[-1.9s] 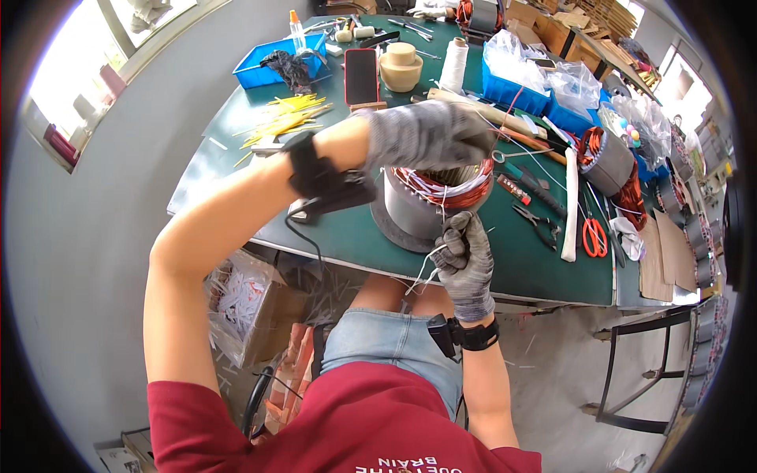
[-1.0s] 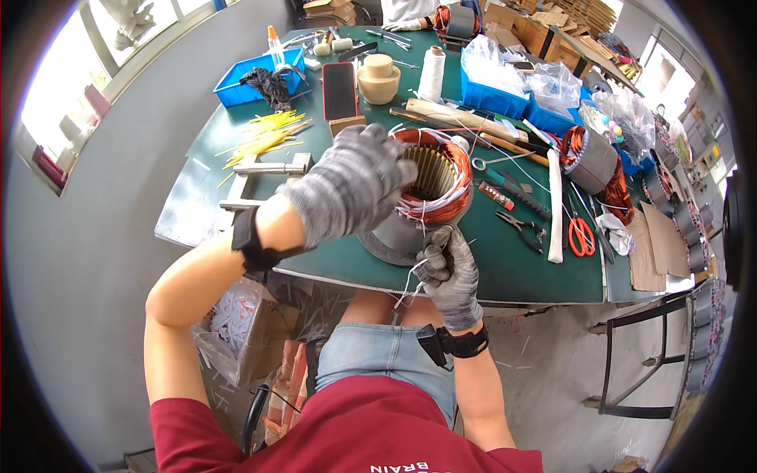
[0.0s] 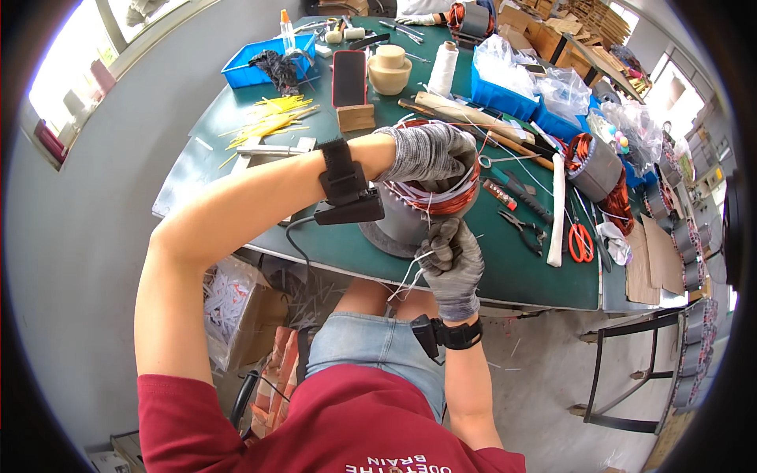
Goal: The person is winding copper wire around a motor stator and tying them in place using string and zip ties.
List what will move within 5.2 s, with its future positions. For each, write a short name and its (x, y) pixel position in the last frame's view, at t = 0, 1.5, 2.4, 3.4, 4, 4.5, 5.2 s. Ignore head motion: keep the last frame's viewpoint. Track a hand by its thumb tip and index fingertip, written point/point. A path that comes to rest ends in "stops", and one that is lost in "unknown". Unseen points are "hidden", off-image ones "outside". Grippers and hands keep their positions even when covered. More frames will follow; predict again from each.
white binding string: (416, 263) (419, 259) (413, 257) (455, 263) (420, 287) (445, 215) (445, 229)
left hand: (456, 172)/(467, 174) (406, 202)/(435, 190) (308, 375)/(309, 388) (406, 207)/(419, 185) (406, 209)/(434, 182) (412, 213)/(438, 184) (418, 210)/(444, 178)
right hand: (463, 223)/(450, 233) (458, 226)/(442, 237) (453, 236)/(434, 237) (514, 239)/(521, 223) (450, 218)/(452, 203) (463, 232)/(465, 218) (460, 253)/(471, 242)

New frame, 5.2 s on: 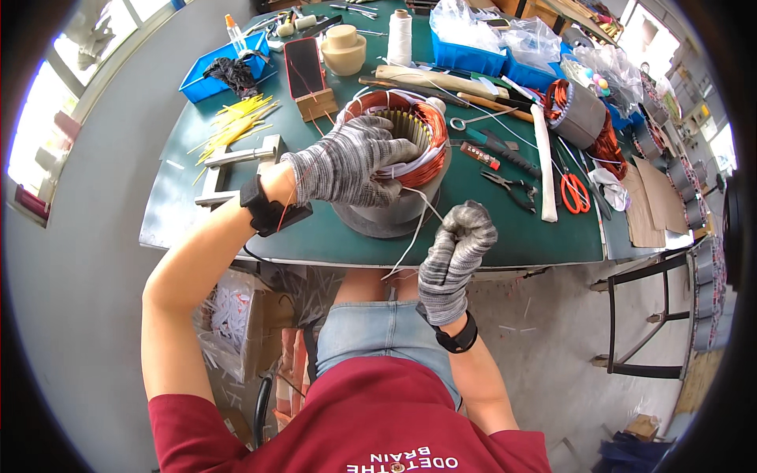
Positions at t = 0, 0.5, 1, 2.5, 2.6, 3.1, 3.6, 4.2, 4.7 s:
white binding string: (425, 203) (424, 246) (479, 227) (433, 217) (428, 212) (438, 214) (443, 212) (414, 200) (436, 196)
left hand: (393, 188)/(416, 149) (389, 186)/(411, 111) (399, 188)/(409, 141) (391, 185)/(396, 165) (392, 192)/(400, 169) (404, 190)/(407, 168) (389, 184)/(396, 163) (380, 173)/(382, 134) (392, 175)/(402, 124)
right hand: (446, 226)/(454, 214) (429, 289)/(413, 276) (568, 311)/(569, 300) (461, 174)/(445, 145) (468, 168)/(459, 134) (415, 143)/(421, 135) (480, 181)/(480, 149) (430, 208)/(433, 191) (449, 241)/(442, 212)

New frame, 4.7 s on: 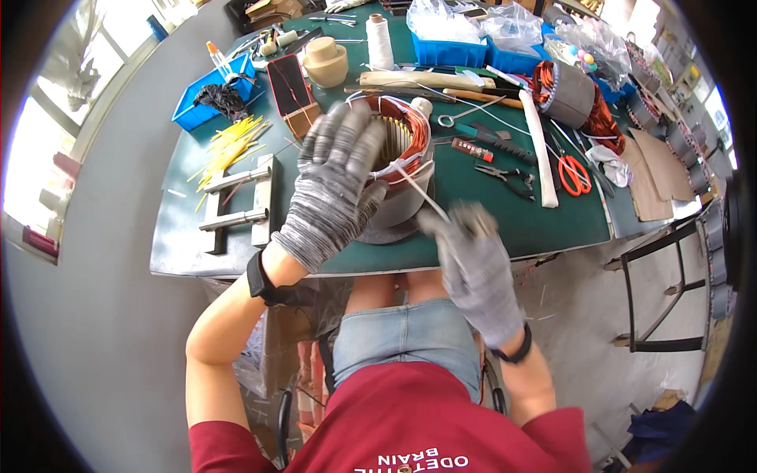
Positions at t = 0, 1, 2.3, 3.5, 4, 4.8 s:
motor stator with copper windings: (386, 156) (366, 150) (373, 152) stops
white binding string: (423, 195) (460, 264) (457, 263) (380, 255) (384, 246) (437, 217)
left hand: (377, 179)/(378, 125) (398, 183)/(401, 165) (374, 190)/(380, 170) (380, 186)/(387, 159) (376, 186)/(392, 155) (384, 187)/(388, 164)
right hand: (444, 239)/(431, 212) (581, 177)/(578, 178) (416, 175)/(409, 153) (406, 201)/(424, 183) (413, 192)/(411, 181) (498, 172)/(496, 163)

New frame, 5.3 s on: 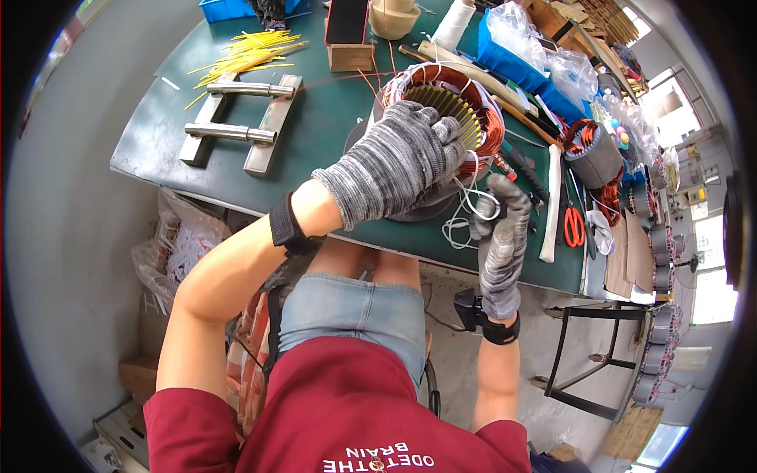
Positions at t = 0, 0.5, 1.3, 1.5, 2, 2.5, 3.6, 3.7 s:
white binding string: (471, 207) (466, 254) (462, 308) (491, 286) (466, 226) (440, 209) (446, 192) (441, 204)
left hand: (438, 169)/(451, 149) (416, 170)/(437, 152) (417, 165)/(441, 139) (403, 165)/(416, 150) (421, 165)/(435, 147) (435, 173)/(450, 136) (422, 175)/(430, 134) (420, 168)/(426, 108)
right hand: (487, 213)/(485, 196) (473, 365)/(472, 360) (452, 257)/(431, 239) (497, 177)/(472, 161) (521, 192)/(521, 174) (454, 194)/(473, 167) (424, 203)/(440, 173) (448, 235)/(449, 202)

